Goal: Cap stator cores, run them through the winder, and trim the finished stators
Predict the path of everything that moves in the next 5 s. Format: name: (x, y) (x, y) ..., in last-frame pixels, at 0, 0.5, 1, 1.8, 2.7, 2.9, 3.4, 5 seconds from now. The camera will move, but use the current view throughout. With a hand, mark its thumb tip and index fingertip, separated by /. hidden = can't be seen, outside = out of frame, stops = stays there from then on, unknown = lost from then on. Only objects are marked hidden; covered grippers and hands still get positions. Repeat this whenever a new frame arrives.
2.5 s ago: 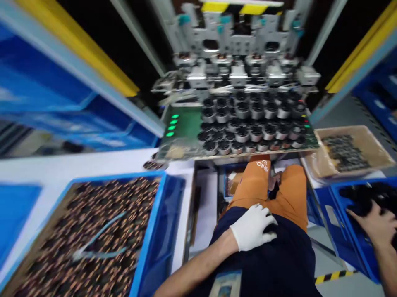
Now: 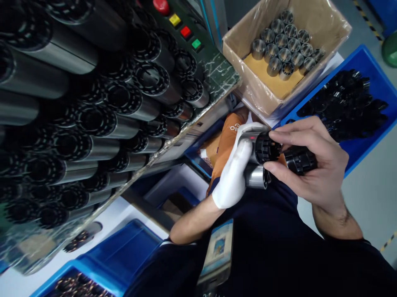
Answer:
pair of steel stator cores: hidden (252, 164) (242, 148) (265, 136) (253, 133) (253, 130) hidden (249, 134)
handful of black plastic end caps: (293, 157) (292, 165) (273, 166) (279, 151) (266, 151) (276, 145) (288, 144) hidden
right hand: (261, 163)/(266, 138) (268, 168)/(270, 150) (249, 181)/(260, 152) (257, 164)/(266, 137) (253, 165)/(257, 140) (273, 153)/(256, 142) (279, 149)/(271, 144) (286, 138)/(285, 123)

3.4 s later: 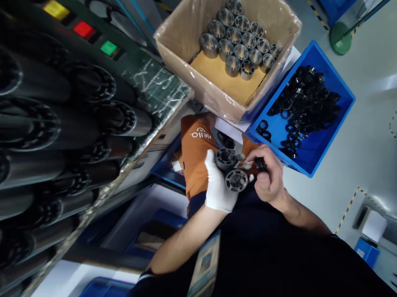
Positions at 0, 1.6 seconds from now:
right hand: (251, 177)/(244, 164) (261, 141)/(257, 126)

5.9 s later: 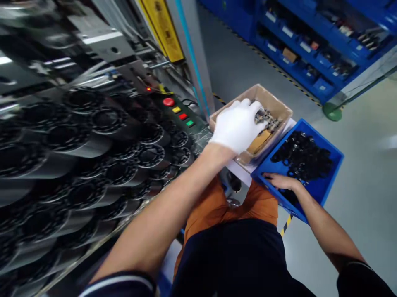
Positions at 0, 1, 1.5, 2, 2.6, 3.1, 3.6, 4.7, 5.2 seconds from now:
pair of steel stator cores: hidden (266, 126) (248, 192) (238, 191) (227, 192) (223, 180) (229, 178) hidden (216, 204)
handful of black plastic end caps: hidden (284, 163) (277, 195) (261, 194) (245, 194) (254, 185) (239, 190) (238, 190) hidden
left hand: (262, 121)/(258, 113) (265, 132)/(272, 121) (244, 171)/(259, 162) (237, 178)/(246, 171) (224, 178)/(239, 175) (222, 160)/(226, 160) (210, 155)/(225, 159) unknown
right hand: (260, 182)/(259, 179) (276, 168)/(274, 158) (252, 203)/(260, 180) (236, 204)/(246, 180) (220, 205)/(230, 179) (254, 194)/(245, 182) (239, 204)/(236, 195) (232, 206)/(231, 197) (218, 233)/(229, 206)

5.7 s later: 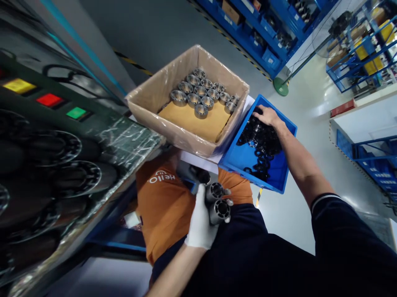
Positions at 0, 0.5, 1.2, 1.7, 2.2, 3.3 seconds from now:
pair of steel stator cores: (218, 202) (229, 184) (226, 198) (207, 198) (192, 200) (200, 231)
handful of black plastic end caps: hidden (255, 139) (253, 157) (253, 162) (259, 156) (221, 218)
left hand: (209, 178)/(222, 183) (221, 165)/(231, 172) (217, 176)/(229, 182) (193, 172)/(214, 180) (170, 171)/(203, 176) (182, 208)/(211, 194)
right hand: (252, 111)/(255, 107) (249, 139)/(246, 132) (248, 161)/(248, 154) (248, 166)/(247, 157) (249, 165)/(252, 151) (214, 234)/(206, 217)

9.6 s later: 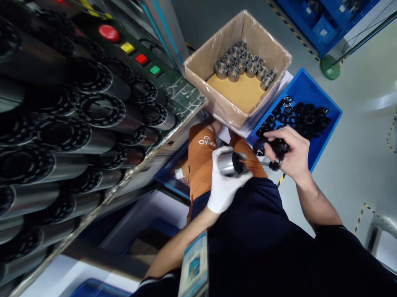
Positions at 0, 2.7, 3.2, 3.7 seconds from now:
pair of steel stator cores: (230, 164) hidden (213, 168) (211, 172)
handful of black plastic end caps: (275, 151) (241, 193) (243, 193) (250, 186)
right hand: (265, 144)/(263, 136) (225, 197)/(219, 179) (227, 191)/(227, 168) (223, 184)/(224, 170)

